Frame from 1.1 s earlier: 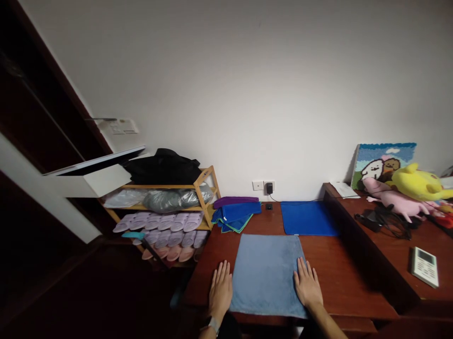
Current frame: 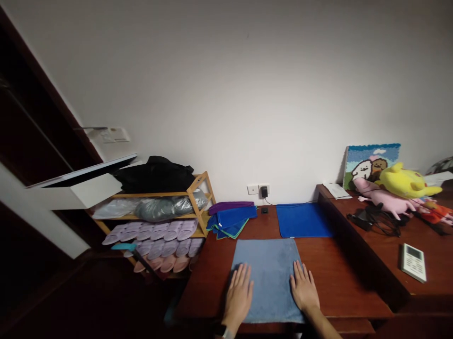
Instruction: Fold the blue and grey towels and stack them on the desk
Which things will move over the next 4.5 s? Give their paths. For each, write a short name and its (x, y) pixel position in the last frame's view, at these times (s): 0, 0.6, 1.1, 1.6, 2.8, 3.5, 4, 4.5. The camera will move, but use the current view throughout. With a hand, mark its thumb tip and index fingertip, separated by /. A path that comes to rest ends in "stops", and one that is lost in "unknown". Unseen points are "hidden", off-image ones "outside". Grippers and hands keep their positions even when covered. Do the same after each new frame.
grey-blue square towel: (266, 279) (266, 280) (266, 281) (269, 290) (314, 315) (308, 202) (301, 220) (303, 221)
left hand: (250, 283)/(251, 266) (224, 300)/(228, 282) (227, 318)/(234, 308) (225, 311)/(234, 307) (247, 282)/(248, 280) (278, 191)/(278, 191) (280, 237)/(284, 236) (277, 244)/(282, 238)
right hand: (291, 276)/(295, 263) (292, 277)/(295, 263) (312, 327)/(299, 310) (320, 325)/(310, 317) (424, 327)/(407, 298) (338, 185)/(337, 185) (332, 232)/(325, 229) (333, 242)/(330, 235)

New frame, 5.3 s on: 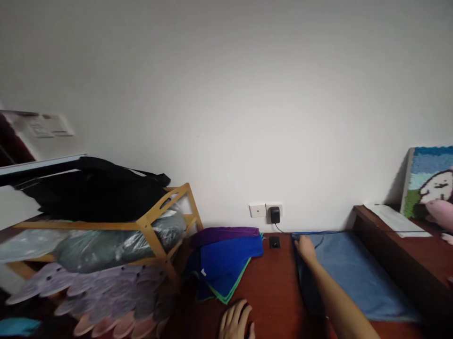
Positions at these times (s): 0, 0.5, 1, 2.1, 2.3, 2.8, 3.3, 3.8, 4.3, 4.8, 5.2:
long bright blue towel: (225, 256) (225, 256) (225, 256) (208, 312) outside hidden hidden hidden hidden outside hidden
left hand: (248, 322)/(251, 307) (248, 323)/(251, 306) (248, 327)/(253, 308) outside outside unknown
right hand: (296, 242)/(299, 240) (293, 234)/(293, 235) (286, 252)/(284, 244) (223, 250)/(224, 254) outside unknown

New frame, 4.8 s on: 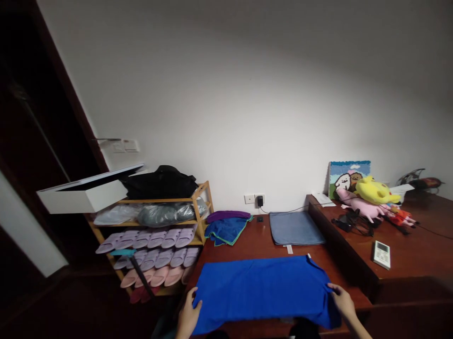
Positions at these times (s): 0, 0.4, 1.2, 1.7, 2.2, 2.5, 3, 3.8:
long bright blue towel: (263, 291) (240, 288) (273, 272) (279, 262) (270, 280) (271, 281) (267, 282) (267, 307)
left hand: (200, 300)/(197, 293) (281, 300)/(279, 260) (283, 216)/(283, 224) (217, 204)/(218, 209) (228, 287)/(228, 278) (216, 284)/(223, 279) (206, 268)/(211, 264) (183, 269)/(190, 268)
right hand: (332, 291)/(328, 287) (290, 282)/(279, 278) unknown

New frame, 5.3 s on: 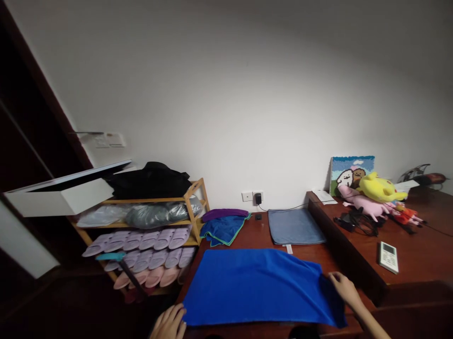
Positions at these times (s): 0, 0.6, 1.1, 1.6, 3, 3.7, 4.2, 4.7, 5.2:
long bright blue towel: (262, 287) (262, 280) (262, 280) (263, 276) (263, 276) (263, 275) (266, 278) (262, 277) (265, 275)
right hand: (327, 274)/(329, 284) (316, 246)/(315, 245) (298, 269)/(299, 258) (265, 257)/(264, 247) (300, 256)/(303, 246) (272, 253)/(275, 244) (283, 260)/(285, 250) (307, 257)/(311, 249) (253, 257)/(254, 247)

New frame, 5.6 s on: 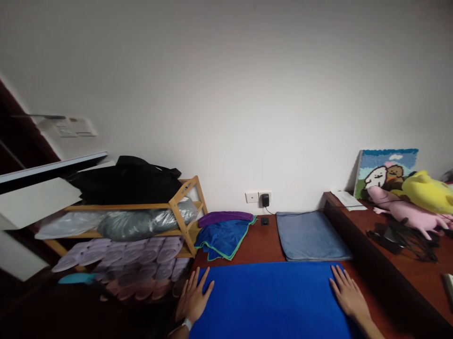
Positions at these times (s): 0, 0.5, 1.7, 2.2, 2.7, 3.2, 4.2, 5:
long bright blue towel: (273, 301) (272, 303) (277, 316) (275, 322) (276, 319) (275, 304) stops
right hand: (327, 282)/(330, 267) (331, 279)/(333, 265) (259, 311)/(257, 288) (278, 325)/(278, 300) (351, 322)/(351, 298) (269, 290)/(269, 273) (323, 275)/(326, 262) (328, 277)/(331, 263)

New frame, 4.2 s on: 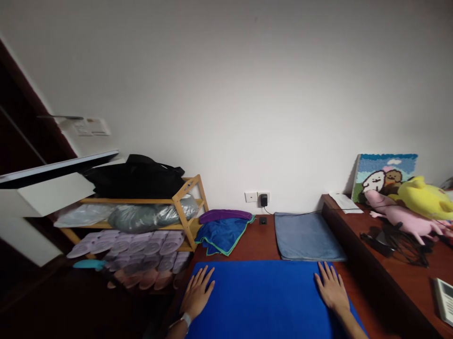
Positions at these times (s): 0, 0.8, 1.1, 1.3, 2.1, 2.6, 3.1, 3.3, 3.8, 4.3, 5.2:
right hand: (316, 275)/(320, 263) (321, 277)/(325, 264) (319, 275)/(323, 262) (270, 270)/(270, 255) (330, 281)/(333, 264) (266, 272)/(267, 257) (289, 279)/(291, 264) (322, 282)/(324, 268) (294, 272)/(295, 260) (267, 278)/(270, 263) (322, 278)/(328, 265)

